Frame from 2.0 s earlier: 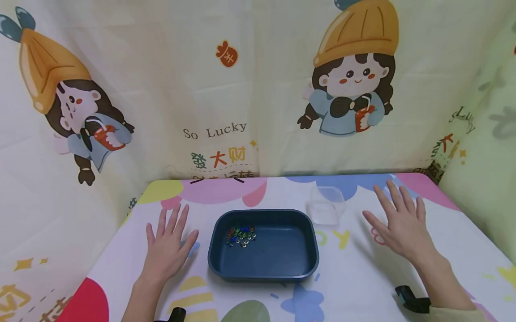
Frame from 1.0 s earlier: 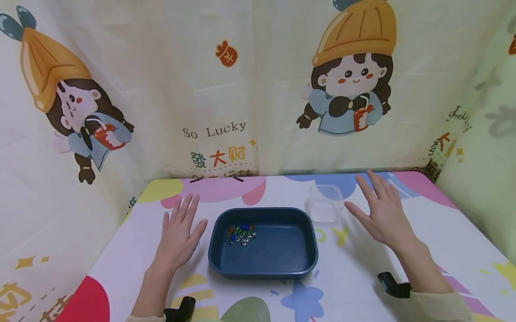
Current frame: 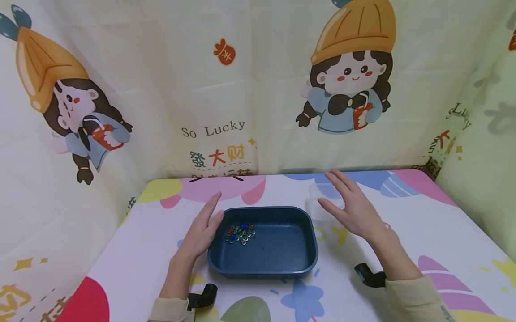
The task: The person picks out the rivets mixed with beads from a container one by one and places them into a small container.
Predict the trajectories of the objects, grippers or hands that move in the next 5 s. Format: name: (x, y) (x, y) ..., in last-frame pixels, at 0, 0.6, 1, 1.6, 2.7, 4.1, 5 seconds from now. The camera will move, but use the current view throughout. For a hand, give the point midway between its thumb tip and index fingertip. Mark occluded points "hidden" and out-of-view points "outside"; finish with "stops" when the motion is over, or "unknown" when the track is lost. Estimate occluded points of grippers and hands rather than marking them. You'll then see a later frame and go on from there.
left hand: (220, 203) (222, 206) (223, 209) stops
right hand: (324, 188) (308, 190) (295, 190) (275, 197) (262, 205) (238, 206) (246, 229)

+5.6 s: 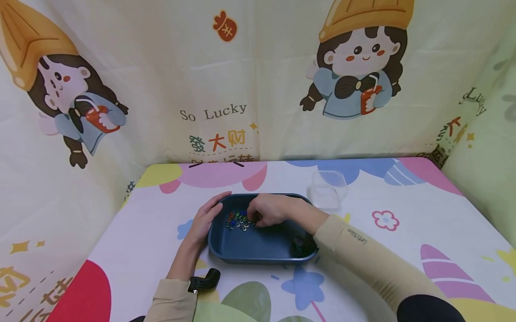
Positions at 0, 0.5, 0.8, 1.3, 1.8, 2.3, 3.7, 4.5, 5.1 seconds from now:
small silver rivet: hidden hidden hidden (250, 220) (249, 208) (256, 190) (322, 180) hidden hidden
right hand: (252, 228) (252, 229) (254, 228) (250, 225) (248, 210) (256, 193) (323, 183) (292, 174) (269, 176)

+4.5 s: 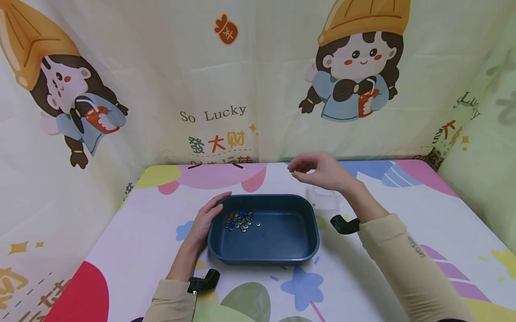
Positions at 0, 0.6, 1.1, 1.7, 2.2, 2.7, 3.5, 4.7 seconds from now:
small silver rivet: (259, 224) (259, 224) (259, 224) (259, 224) (259, 224) (258, 225) (256, 226) (250, 214)
right hand: (292, 175) (269, 177) (257, 187) (249, 201) (248, 216) (252, 225) (255, 230) (249, 217)

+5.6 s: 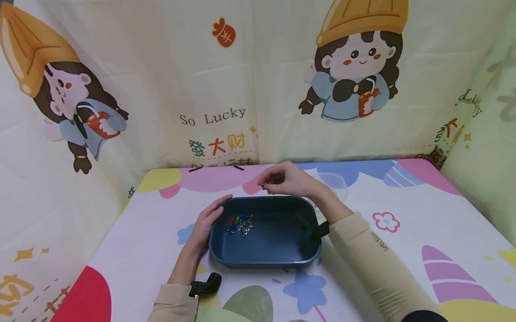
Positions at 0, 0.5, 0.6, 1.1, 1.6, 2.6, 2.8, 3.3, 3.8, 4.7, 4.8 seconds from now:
small silver rivet: (263, 188) (295, 175) (301, 175) (316, 177) (321, 179) hidden hidden hidden hidden hidden hidden
right hand: (260, 188) (294, 174) (301, 173) (317, 176) (322, 178) (300, 175) (291, 175) (268, 176) (247, 192) (243, 214) (242, 216)

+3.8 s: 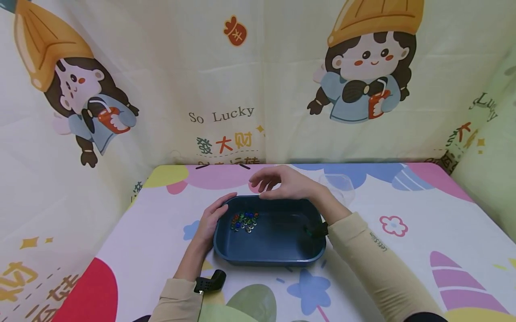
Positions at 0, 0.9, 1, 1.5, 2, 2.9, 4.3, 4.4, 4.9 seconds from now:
small silver rivet: hidden hidden hidden hidden hidden (254, 227) (251, 201) (251, 199) (261, 183)
right hand: (254, 191) (249, 212) (249, 215) (249, 226) (253, 228) (255, 232) (250, 200) (250, 199) (261, 184)

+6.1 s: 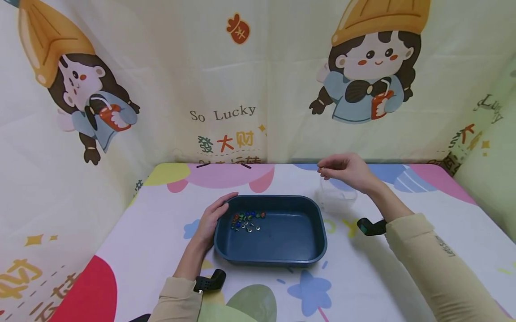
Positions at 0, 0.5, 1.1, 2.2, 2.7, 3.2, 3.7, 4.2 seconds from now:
small silver rivet: (319, 171) (330, 181) hidden hidden hidden hidden hidden hidden
right hand: (321, 170) (334, 175) (332, 174) (294, 171) (273, 176) (260, 182) (250, 197) (248, 207)

